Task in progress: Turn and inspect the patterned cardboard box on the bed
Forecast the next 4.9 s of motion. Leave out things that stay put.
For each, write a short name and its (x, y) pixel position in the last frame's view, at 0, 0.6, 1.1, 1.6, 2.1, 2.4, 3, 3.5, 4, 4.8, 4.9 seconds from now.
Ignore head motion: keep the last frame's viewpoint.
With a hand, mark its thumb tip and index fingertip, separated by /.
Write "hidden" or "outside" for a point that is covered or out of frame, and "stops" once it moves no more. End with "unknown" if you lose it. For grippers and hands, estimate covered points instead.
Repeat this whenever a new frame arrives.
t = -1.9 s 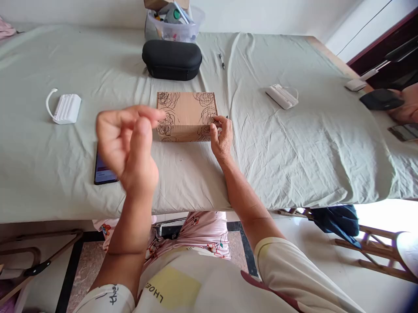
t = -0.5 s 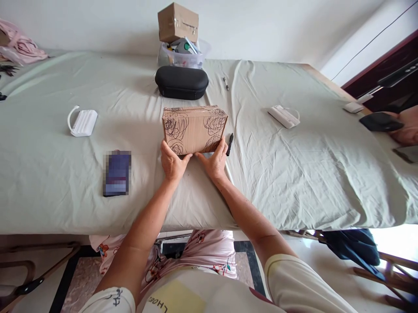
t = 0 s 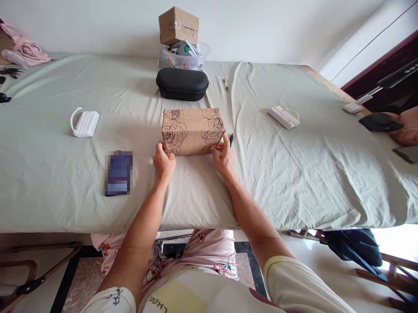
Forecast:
patterned cardboard box: (193, 132) (194, 127) (195, 129) (193, 130) (192, 132) (191, 133) (181, 128) (187, 126) (191, 128) (188, 131) (189, 131)
left hand: (167, 155)/(165, 144) (189, 147)/(192, 132) (190, 148)/(191, 132) (193, 156)/(187, 136) (191, 153)/(186, 138) (190, 153)/(185, 139) (176, 150)/(170, 137) (164, 146)/(164, 136) (174, 152)/(168, 143) (181, 154)/(170, 143) (180, 155)/(170, 143)
right hand: (211, 148)/(220, 132) (192, 152)/(190, 135) (220, 143)/(222, 128) (196, 162)/(190, 148) (216, 147)/(210, 138) (217, 146)/(213, 137) (209, 146)/(206, 143) (212, 145)/(208, 150) (211, 146)/(210, 152) (203, 156)/(203, 156) (201, 157)/(204, 157)

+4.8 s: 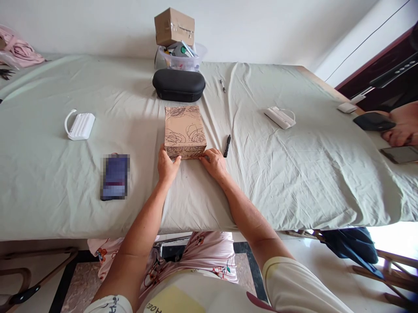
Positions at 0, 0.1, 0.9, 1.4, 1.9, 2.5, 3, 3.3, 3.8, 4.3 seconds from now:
left hand: (178, 156)/(167, 145) (178, 157)/(167, 145) (181, 157)/(167, 145) (181, 154)/(170, 146) (179, 151)/(175, 138) stops
right hand: (200, 157)/(201, 158) (199, 158)/(202, 158) (195, 159)/(202, 157) (203, 157)/(205, 158) (201, 158)/(206, 158) (201, 158)/(205, 158) (199, 156)/(206, 159) (219, 142)/(216, 148) (221, 151)/(219, 148) (229, 141)/(231, 141)

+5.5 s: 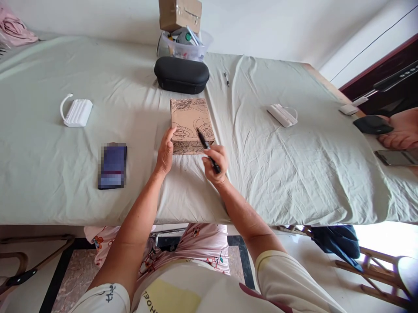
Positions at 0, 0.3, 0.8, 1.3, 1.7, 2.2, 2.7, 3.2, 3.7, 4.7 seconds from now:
thick black marker: (208, 150) (235, 134) (224, 138) (228, 137) (225, 136) stops
smartphone with lit screen: (112, 166) (112, 166) (112, 166) (113, 162) (128, 167) (171, 156) (157, 152) (120, 161) (119, 166) (119, 166)
left hand: (168, 143)/(175, 127) (166, 142)/(165, 125) (132, 154)/(125, 144) (123, 171)/(101, 171) (138, 177)/(115, 173) (182, 170)/(160, 164) (169, 167)/(145, 161) (128, 171)/(106, 167) (167, 151)/(171, 145) (173, 142)/(173, 131)
right hand: (204, 158)/(200, 150) (225, 135)/(228, 129) (219, 140)/(220, 135) (226, 138)/(224, 130) (212, 145)/(205, 143) (182, 193)/(175, 181) (182, 179)/(177, 172) (214, 139)/(213, 130) (209, 141)/(207, 132) (198, 152)/(201, 152)

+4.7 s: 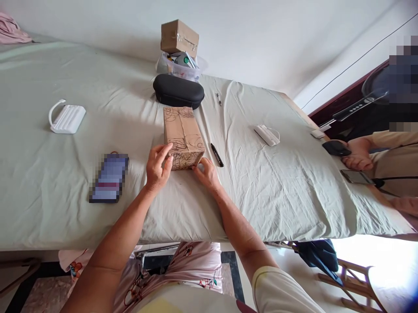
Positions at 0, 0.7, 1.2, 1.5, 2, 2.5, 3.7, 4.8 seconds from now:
patterned cardboard box: (184, 137) (186, 134) (186, 140) (180, 138) (184, 137) (181, 143) (192, 137) (179, 134)
left hand: (170, 157)/(170, 144) (179, 162)/(179, 150) (177, 162)/(176, 149) (171, 158)/(167, 150) (153, 151)/(156, 152) unknown
right hand: (193, 166)/(195, 166) (179, 175)/(173, 160) (207, 159)/(205, 150) (200, 160)/(198, 158) (206, 157)/(203, 151) (196, 164)/(197, 153) (210, 158)/(206, 149) (191, 165)/(192, 151)

